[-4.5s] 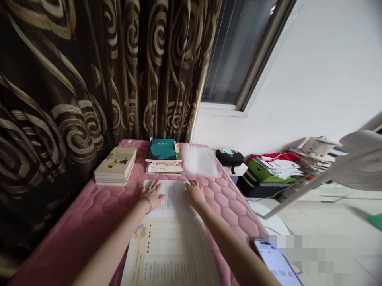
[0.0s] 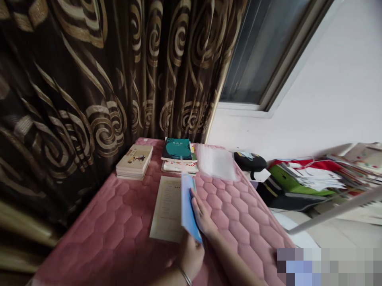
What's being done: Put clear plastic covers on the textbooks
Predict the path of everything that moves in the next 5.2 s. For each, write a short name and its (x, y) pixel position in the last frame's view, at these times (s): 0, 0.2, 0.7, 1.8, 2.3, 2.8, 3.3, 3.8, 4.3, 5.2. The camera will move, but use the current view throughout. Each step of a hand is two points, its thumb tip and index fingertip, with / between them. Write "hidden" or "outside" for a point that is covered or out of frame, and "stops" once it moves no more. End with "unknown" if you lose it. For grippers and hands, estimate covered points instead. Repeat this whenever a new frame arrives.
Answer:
left hand: (203, 241)/(202, 227) (193, 239)/(193, 236) (181, 227)/(189, 222) unknown
right hand: (189, 202)/(187, 191) (180, 206)/(181, 193) (181, 209)/(178, 197) (190, 195)/(193, 193) (200, 188)/(200, 191) (178, 197)/(182, 186) (188, 201)/(193, 190) (192, 202)/(193, 191) (192, 202)/(193, 191) (186, 198)/(186, 187)

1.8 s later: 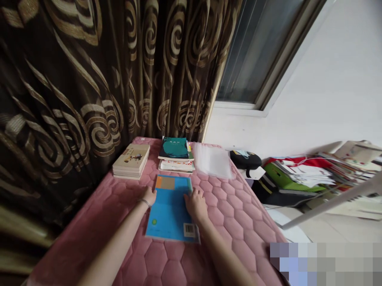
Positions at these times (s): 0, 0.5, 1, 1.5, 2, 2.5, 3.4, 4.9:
right hand: (187, 194)/(190, 191) (196, 186)/(196, 189) (174, 196)/(179, 185) (184, 199)/(190, 189) (188, 200)/(189, 189) (188, 200)/(189, 189) (182, 196)/(183, 186) (168, 215)/(171, 200)

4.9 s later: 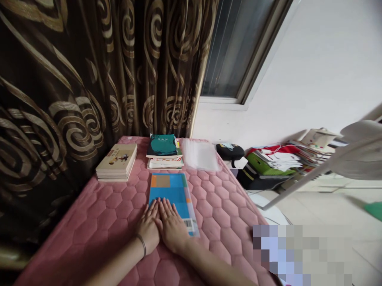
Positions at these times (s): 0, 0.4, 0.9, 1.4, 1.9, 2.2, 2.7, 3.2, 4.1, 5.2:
blue math textbook with clear plastic cover: (171, 203) (169, 202) (168, 203) (169, 203) (165, 207) (170, 211) (172, 208) (172, 198) stops
left hand: (160, 220)/(164, 204) (158, 217)/(158, 203) (152, 221)/(149, 211) (154, 205)/(150, 208) (185, 204)/(187, 203) (194, 218)/(193, 215) (151, 191)/(151, 186) (155, 186)/(158, 182) (164, 182)/(163, 173) (165, 210)/(166, 195)
right hand: (159, 215)/(161, 199) (179, 219)/(181, 203) (179, 219)/(180, 204) (170, 209)/(168, 201) (187, 183)/(174, 193) (188, 200)/(188, 208) (188, 193)/(186, 200) unknown

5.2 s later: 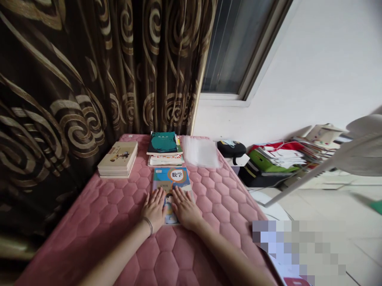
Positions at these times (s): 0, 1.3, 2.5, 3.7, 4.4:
left hand: (165, 205)/(166, 191) (164, 222)/(168, 208) (157, 220)/(161, 215) (150, 218)/(155, 218) (169, 218)/(172, 214)
right hand: (171, 204)/(171, 191) (183, 223)/(183, 204) (190, 221)/(189, 208) (195, 220)/(191, 211) (175, 171)/(174, 168)

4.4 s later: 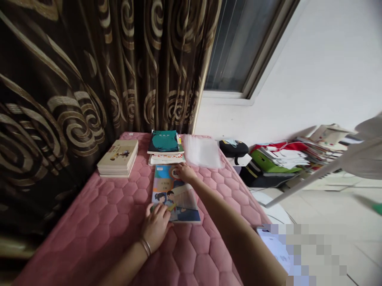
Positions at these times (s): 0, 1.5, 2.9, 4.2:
left hand: (170, 219)/(172, 215) (149, 201)/(150, 195) (149, 203)/(149, 197) (168, 204)/(171, 200)
right hand: (176, 170)/(175, 168) (201, 205)/(198, 195) (201, 202)/(201, 198) (178, 203)/(178, 197)

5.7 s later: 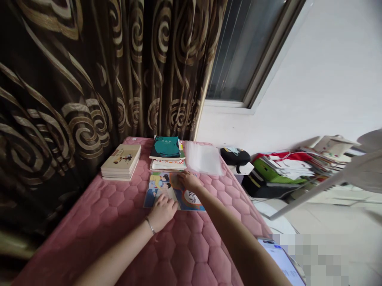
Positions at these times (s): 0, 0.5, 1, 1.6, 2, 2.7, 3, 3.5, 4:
blue math textbook with clear plastic cover: (175, 191) (171, 203) (171, 196) stops
left hand: (174, 206)/(176, 206) (152, 200)/(155, 201) (154, 187)/(159, 188) (154, 199)/(158, 191) (160, 212)/(167, 208) (153, 226)/(157, 220) (146, 226)/(151, 221) (159, 228)/(163, 222) (151, 226)/(155, 223)
right hand: (180, 178)/(177, 174) (186, 193)/(188, 195) (189, 199)/(190, 203) (190, 201)/(187, 193) (187, 208)/(182, 206) (189, 228)/(186, 221) (194, 228)/(189, 222) (182, 230)/(181, 222) (189, 228)/(185, 223)

